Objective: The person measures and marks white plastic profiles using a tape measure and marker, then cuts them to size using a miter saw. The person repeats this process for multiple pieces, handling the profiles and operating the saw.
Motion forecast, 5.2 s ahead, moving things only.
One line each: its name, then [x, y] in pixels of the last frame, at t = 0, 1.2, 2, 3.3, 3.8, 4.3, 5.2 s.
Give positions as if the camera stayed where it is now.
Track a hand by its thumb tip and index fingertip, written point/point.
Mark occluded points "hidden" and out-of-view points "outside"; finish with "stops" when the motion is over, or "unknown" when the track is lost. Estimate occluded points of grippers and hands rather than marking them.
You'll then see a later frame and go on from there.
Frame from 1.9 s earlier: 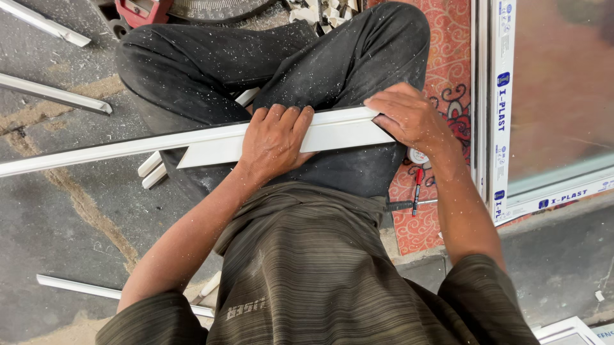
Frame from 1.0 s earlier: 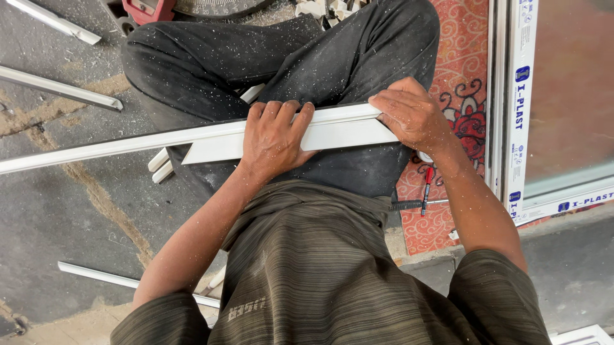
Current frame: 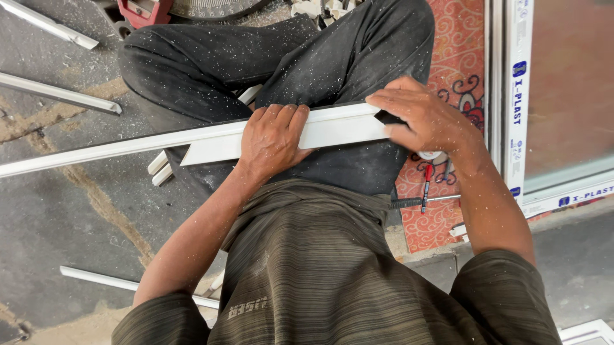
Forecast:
long thin white plastic strip with black seal: [190, 136] [116, 153] [96, 163] [29, 49] [47, 25] [17, 14] outside
short wide white mitered plastic profile: [288, 138] [263, 130] [245, 132] outside outside outside outside
left hand: [313, 144]/[303, 107] [313, 145]/[293, 111] [217, 155]/[203, 123] [55, 8]/outside [38, 9]/[43, 18] outside/[6, 29] outside
right hand: [384, 135]/[369, 101] [321, 140]/[339, 106] outside outside outside outside outside

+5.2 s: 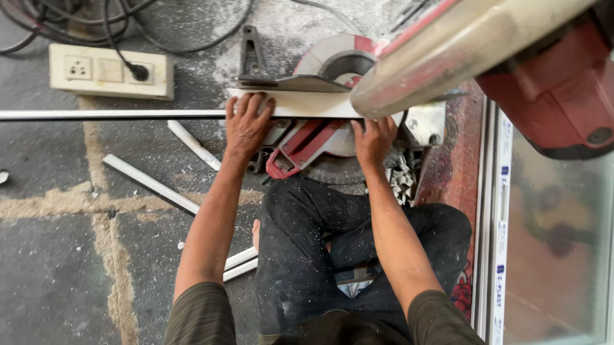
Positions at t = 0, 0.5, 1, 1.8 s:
long thin white plastic strip with black seal: [197, 115] [206, 113] [209, 116] [216, 118]
short wide white mitered plastic profile: [312, 103] [292, 105] [284, 109] [285, 112]
red miter saw head with blade guard and black handle: [499, 58] [499, 58] [499, 58] [501, 95]
left hand: [271, 120]/[270, 102] [312, 122]/[319, 103] [309, 127]/[316, 106] [310, 131]/[318, 110]
right hand: [352, 125]/[365, 110] [339, 126]/[353, 111] [332, 142]/[350, 122] [478, 194]/[525, 153]

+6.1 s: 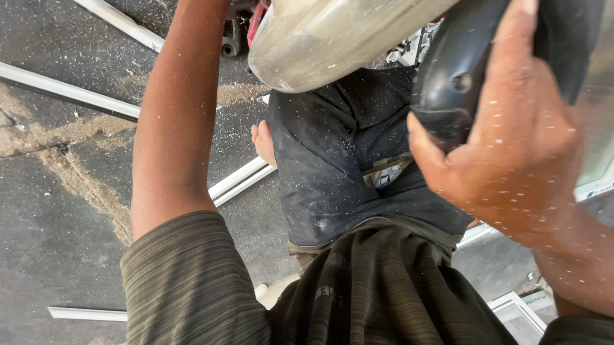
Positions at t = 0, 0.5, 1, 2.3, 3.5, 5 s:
long thin white plastic strip with black seal: hidden hidden outside outside [218, 214] [271, 203]
short wide white mitered plastic profile: hidden hidden outside outside [396, 114] [446, 208]
red miter saw head with blade guard and black handle: [422, 43] [360, 21] outside hidden outside hidden
right hand: [421, 111]/[524, 6] [332, 125]/[382, 30] [598, 15]/outside outside [511, 28]/[506, 29] [386, 180]/[385, 172]

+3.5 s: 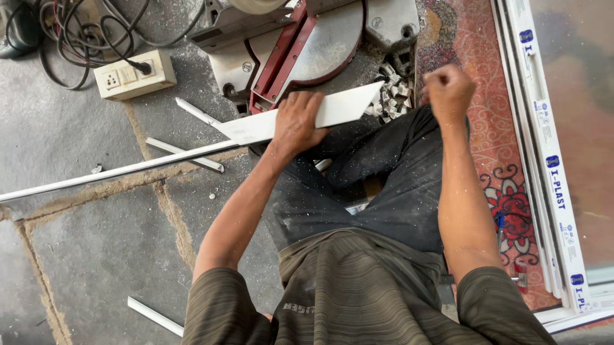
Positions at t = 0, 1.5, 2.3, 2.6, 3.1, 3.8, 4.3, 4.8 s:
long thin white plastic strip with black seal: [182, 157] [231, 181] [253, 171] [278, 156] [295, 158] [284, 161] stops
short wide white mitered plastic profile: [299, 115] [377, 191] [401, 201] [386, 204] [381, 208] stops
blue and white tape measure: [468, 219] [468, 219] [468, 219] [468, 219] [468, 219] [493, 262] [361, 244] [297, 227]
left hand: [324, 125]/[321, 92] [314, 202]/[305, 181] [306, 170]/[288, 165] [320, 153]/[305, 149] [302, 154]/[303, 151] [415, 257]/[428, 212] [370, 274]/[369, 198] [315, 215]/[314, 212]
right hand: [433, 75]/[430, 77] [337, 190]/[332, 180] [355, 216]/[344, 192] [341, 212]/[333, 193] [489, 222]/[498, 214] [455, 278]/[522, 238] [374, 246]/[366, 225] [438, 206]/[440, 198]

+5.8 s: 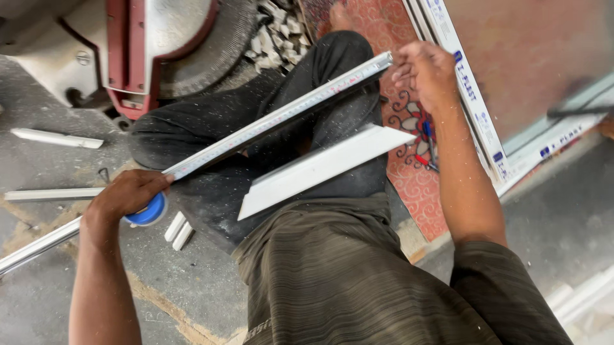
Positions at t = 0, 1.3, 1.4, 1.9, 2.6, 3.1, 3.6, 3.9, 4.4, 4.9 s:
long thin white plastic strip with black seal: [197, 163] [203, 160] [203, 159] [168, 179] [162, 175] [196, 154] [195, 155] [157, 177] [136, 197] [146, 187]
blue and white tape measure: [146, 208] [138, 216] [140, 214] [154, 207] [146, 216] [128, 212] [135, 215] [140, 211] [117, 227] [130, 217]
grey marker pen with blue cap: [429, 139] [429, 139] [429, 139] [383, 114] [309, 107] [426, 37] [359, 73] [216, 148] [307, 104] [362, 69]
left hand: [167, 177]/[163, 191] [161, 184]/[154, 200] [162, 182]/[156, 198] [171, 177]/[169, 180] [160, 183]/[160, 192] [143, 180]/[139, 185] [148, 182]/[141, 186] [148, 183]/[139, 187] [134, 198]/[130, 206] [138, 189]/[131, 194]
right hand: [416, 47]/[407, 54] [414, 136]/[416, 144] [420, 143]/[417, 146] [345, 117]/[339, 106] [292, 116]/[298, 87] [413, 47]/[436, 25] [332, 97]/[332, 55] [212, 159]/[200, 144] [305, 111]/[297, 95] [345, 88]/[357, 61]

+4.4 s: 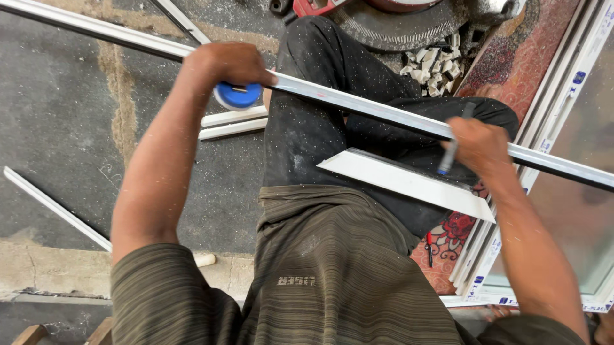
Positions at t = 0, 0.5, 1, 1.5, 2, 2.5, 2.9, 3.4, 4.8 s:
long thin white plastic strip with black seal: [307, 91] [315, 90] [314, 91] [305, 90] [306, 90] [319, 94] [335, 100] [353, 104] [339, 107]
blue and white tape measure: [238, 92] [246, 93] [248, 95] [250, 98] [240, 93] [254, 103] [253, 107] [249, 106] [245, 114]
grey marker pen with blue cap: [455, 142] [513, 155] [458, 145] [361, 111] [415, 125] [432, 131] [431, 130] [437, 130] [426, 118]
left hand: [275, 84]/[254, 85] [277, 78]/[259, 76] [280, 81]/[262, 75] [278, 81]/[261, 76] [273, 80]/[253, 78] [286, 84]/[270, 84] [286, 86]/[269, 87] [281, 89]/[267, 88] [274, 92]/[264, 90]
right hand: [444, 144]/[457, 130] [482, 155]/[514, 148] [431, 143]/[452, 121] [354, 115]/[366, 104] [405, 128]/[418, 114] [421, 134]/[436, 122] [417, 133]/[434, 120] [415, 136]/[429, 115] [396, 115]/[397, 112]

